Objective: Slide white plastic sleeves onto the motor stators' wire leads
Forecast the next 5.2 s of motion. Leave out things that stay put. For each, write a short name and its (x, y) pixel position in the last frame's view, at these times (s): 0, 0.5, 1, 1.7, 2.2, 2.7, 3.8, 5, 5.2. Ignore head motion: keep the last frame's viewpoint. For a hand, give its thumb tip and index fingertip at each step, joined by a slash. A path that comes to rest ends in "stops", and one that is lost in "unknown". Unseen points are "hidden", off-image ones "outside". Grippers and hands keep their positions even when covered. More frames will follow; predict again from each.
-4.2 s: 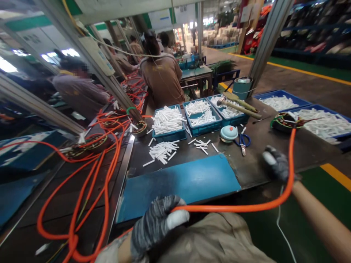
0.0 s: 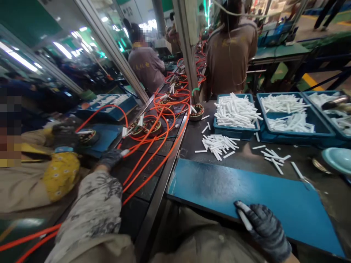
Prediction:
copper-wound stator with orange cable: (152, 126) (147, 138) (141, 152) (232, 192) (232, 194) (236, 185) (221, 188) (227, 195) (228, 196)
right hand: (244, 211)/(238, 203) (243, 210)/(239, 202) (242, 209)/(238, 202) (249, 207)/(246, 198) (229, 209)/(228, 198) (254, 192)/(251, 175) (227, 187)/(218, 181) (242, 193)/(230, 180) (243, 196)/(229, 180)

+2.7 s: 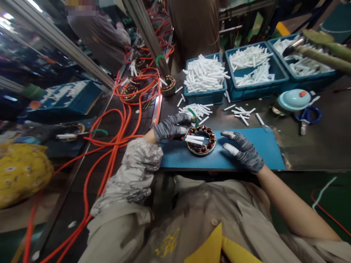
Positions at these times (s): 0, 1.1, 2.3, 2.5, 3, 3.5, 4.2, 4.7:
copper-wound stator with orange cable: (201, 140) (189, 146) (196, 151) (196, 151) (194, 151) (198, 150) (198, 150) (196, 151)
left hand: (191, 127)/(195, 119) (189, 147)/(191, 149) (198, 148)/(199, 151) (198, 148)/(199, 150) (195, 150)/(198, 151) (205, 151)/(200, 150) (201, 153)/(203, 142) (197, 152)/(200, 149)
right hand: (223, 145)/(219, 132) (199, 146)/(192, 144) (210, 147)/(202, 140) (211, 149)/(200, 140) (197, 147)/(200, 155) (207, 146)/(203, 136) (213, 161)/(205, 153) (207, 159)/(200, 149)

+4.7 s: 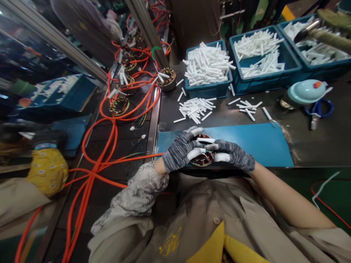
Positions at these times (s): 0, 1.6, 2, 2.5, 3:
copper-wound stator with orange cable: (201, 150) (196, 143) (198, 145) (196, 139) (196, 139)
white plastic sleeve: hidden hidden hidden (249, 115) (221, 145)
left hand: (202, 151)/(204, 147) (198, 164)/(198, 134) (206, 159)/(203, 141) (200, 151)/(202, 144) (198, 151)/(202, 146)
right hand: (213, 158)/(205, 148) (198, 148)/(198, 142) (217, 151)/(215, 160) (244, 124)/(245, 118) (224, 141)/(222, 130)

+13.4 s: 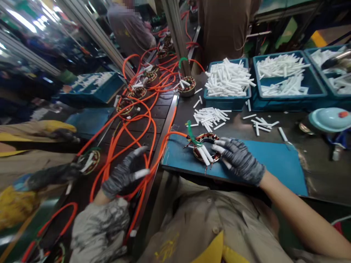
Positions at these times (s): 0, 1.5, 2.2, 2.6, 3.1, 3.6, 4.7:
copper-wound stator with orange cable: (207, 148) (216, 147) (216, 150) (213, 156) (212, 156) (214, 157) (202, 143)
right hand: (223, 155)/(213, 144) (219, 152)/(215, 154) (240, 158)/(240, 141) (234, 166)/(227, 154) (219, 153)/(215, 156) (226, 159)/(230, 147) (208, 159)/(211, 163)

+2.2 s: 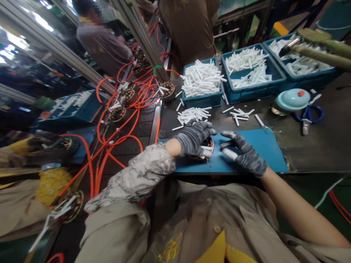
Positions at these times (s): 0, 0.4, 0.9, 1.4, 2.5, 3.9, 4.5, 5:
copper-wound stator with orange cable: (202, 148) (199, 153) (198, 153) (202, 154) (188, 143) (188, 144) (188, 144) (182, 151)
white plastic sleeve: hidden hidden hidden hidden hidden (216, 149) (201, 152) (201, 157)
left hand: (210, 155)/(214, 135) (207, 140)/(204, 126) (198, 149)/(203, 145) (211, 154)/(212, 145) (192, 153)/(193, 141) (199, 155)/(194, 144) (198, 154)/(195, 145) (188, 168)/(184, 155)
right hand: (223, 150)/(220, 134) (219, 159)/(210, 149) (202, 150)/(201, 153) (211, 154)/(212, 142) (194, 157)/(199, 161) (216, 149)/(213, 146) (198, 145)/(203, 163) (216, 147)/(215, 150)

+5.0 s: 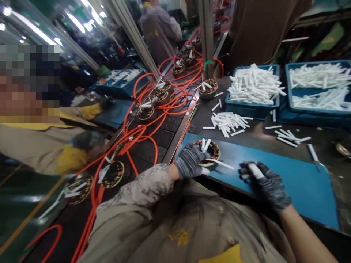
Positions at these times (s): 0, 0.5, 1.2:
copper-wound stator with orange cable: (207, 152) (134, 150) (132, 152)
white plastic sleeve: (225, 165) (141, 146) (135, 152)
left hand: (209, 171)/(208, 156) (143, 149)/(136, 147) (150, 174)/(154, 165)

